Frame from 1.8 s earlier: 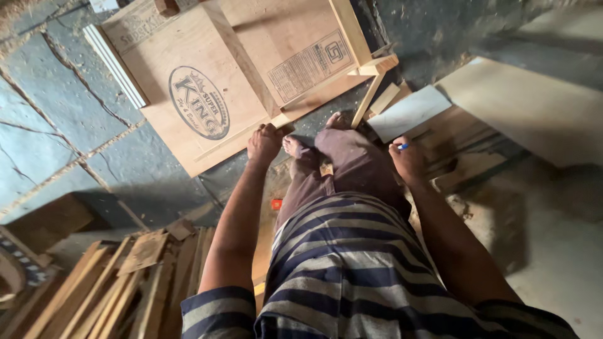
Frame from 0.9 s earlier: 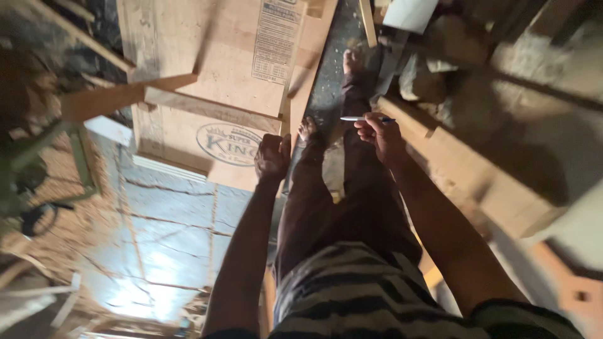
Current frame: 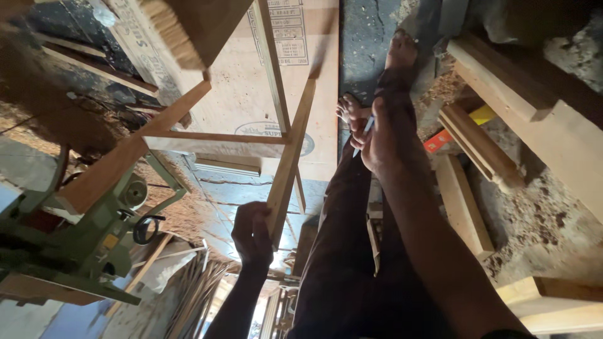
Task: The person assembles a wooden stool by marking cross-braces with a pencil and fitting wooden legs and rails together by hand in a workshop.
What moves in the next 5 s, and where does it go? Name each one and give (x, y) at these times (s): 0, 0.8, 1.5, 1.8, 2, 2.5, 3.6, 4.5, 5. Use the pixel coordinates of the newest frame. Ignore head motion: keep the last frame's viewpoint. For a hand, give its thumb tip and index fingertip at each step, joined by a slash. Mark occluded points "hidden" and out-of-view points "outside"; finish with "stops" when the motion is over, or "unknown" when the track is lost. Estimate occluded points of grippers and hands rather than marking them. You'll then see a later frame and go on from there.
wooden stool frame: (275, 85) (280, 74) (283, 78) (282, 78) (284, 77) (278, 71) stops
blue and white pen: (365, 132) (315, 125) (309, 128) (319, 126) (310, 132) (320, 36) outside (302, 4) (305, 8)
right hand: (380, 103)/(354, 117) (304, 129)/(304, 128) (302, 129)/(302, 127) (306, 127)/(305, 125) (303, 132)/(304, 129) (316, 25)/(311, 27) outside outside outside

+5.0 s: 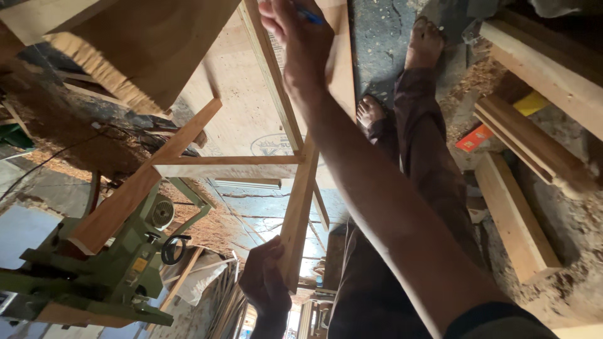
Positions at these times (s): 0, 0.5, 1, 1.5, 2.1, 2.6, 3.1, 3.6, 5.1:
wooden stool frame: (277, 89) (266, 107) (247, 174) (159, 239) (139, 239) (131, 232) (154, 167) (279, 125) (269, 174)
blue and white pen: (303, 13) (404, 126) (388, 151) (371, 178) (279, 132) (272, 107) (322, 70) (319, 90) (481, 227)
left hand: (268, 259)/(276, 244) (266, 257)/(274, 246) (263, 269)/(271, 264) (247, 280)/(255, 283) (253, 284)/(251, 289) (251, 284)/(251, 291) (255, 275)/(257, 273) (274, 267)/(282, 257) (268, 264)/(277, 267)
right hand: (279, 1)/outside (411, 115)/(403, 120) (511, 267)/(520, 251) (353, 183)/(352, 171) (281, 138)/(266, 136) (272, 109)/(260, 109) (334, 68)/(330, 66) (318, 87)/(311, 78) (481, 254)/(473, 246)

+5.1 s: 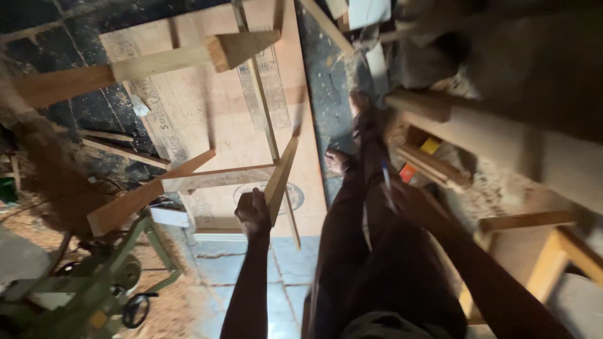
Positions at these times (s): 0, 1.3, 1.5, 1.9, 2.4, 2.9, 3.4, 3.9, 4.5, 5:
wooden stool frame: (263, 108) (236, 173) (236, 173) (236, 173) (235, 169) (222, 159) (123, 203) (76, 198) (73, 178) (55, 179)
left hand: (255, 191)/(260, 201) (265, 269)/(270, 267) (277, 239)/(267, 237) (296, 222)/(270, 221) (292, 226)/(264, 232) (280, 213)/(271, 216) (149, 260)/(150, 259) (58, 252)/(67, 262) (73, 232)/(93, 236) (68, 230)/(84, 238)
right hand: (390, 197)/(388, 197) (406, 154)/(413, 149) (306, 84)/(309, 74) (243, 51)/(202, 36) (250, 54)/(204, 56) (232, 48)/(220, 58) (89, 81)/(66, 78) outside outside/(10, 57) outside

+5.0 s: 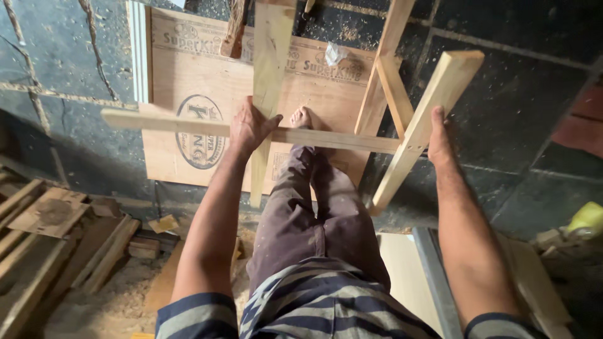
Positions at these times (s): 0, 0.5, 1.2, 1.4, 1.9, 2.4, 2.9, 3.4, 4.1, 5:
wooden stool frame: (332, 140) (312, 158) (288, 167) (288, 167) (287, 170) (295, 164) stops
left hand: (279, 119)/(256, 102) (252, 167)/(234, 164) (259, 207)/(252, 212) (264, 209)/(259, 214) (272, 225)/(264, 230) (378, 241)/(369, 242) (443, 256)/(436, 255) (496, 246)/(489, 240) (500, 233)/(496, 227) (468, 222)/(471, 219)
right hand: (437, 111)/(428, 117) (374, 74)/(379, 81) (248, 104)/(268, 96) (243, 107)/(264, 100) (274, 113)/(267, 97) (444, 138)/(448, 125) (510, 126)/(519, 113) (543, 79)/(543, 67) (574, 71)/(571, 63) (532, 70)/(539, 62)

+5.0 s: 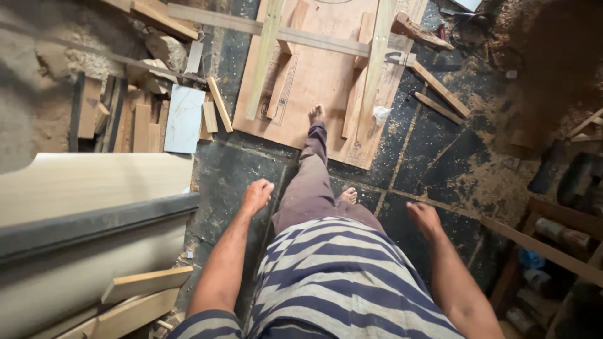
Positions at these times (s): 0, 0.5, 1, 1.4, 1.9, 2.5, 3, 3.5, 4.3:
wooden stool frame: (322, 41) (322, 41) (323, 38) (321, 42) (314, 4) (311, 3) (317, 58) (315, 63) (305, 52)
left hand: (272, 184)/(271, 189) (271, 56)/(269, 58) (286, 5)/outside outside/(274, 2) outside (229, 0)/outside (241, 65)/(257, 65) (238, 79)/(255, 72) (237, 43)/(250, 58)
right hand: (405, 200)/(406, 208) (379, 102)/(383, 107) (383, 23)/(396, 22) (385, 15)/(385, 26) outside outside (395, 59)/(388, 59) (385, 56)/(373, 60) (373, 43)/(372, 53)

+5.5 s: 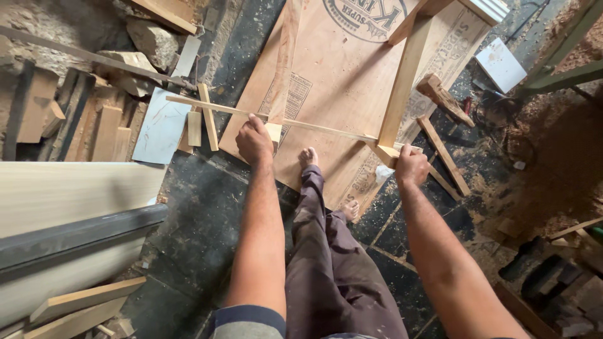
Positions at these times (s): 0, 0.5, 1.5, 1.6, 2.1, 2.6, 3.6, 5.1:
wooden stool frame: (328, 130) (331, 128) (331, 126) (331, 125) (330, 124) (327, 126) (331, 124) (322, 145)
left hand: (252, 114)/(258, 125) (254, 115)/(257, 125) (256, 115)/(257, 126) (255, 115)/(257, 125) (254, 115)/(257, 124) (255, 115)/(258, 125) (256, 115)/(257, 124) (274, 202)/(270, 199)
right hand: (407, 146)/(407, 150) (408, 145)/(405, 153) (409, 145)/(406, 153) (409, 145)/(406, 153) (409, 145)/(404, 153) (409, 145)/(405, 153) (409, 145)/(406, 153) (405, 313)/(403, 307)

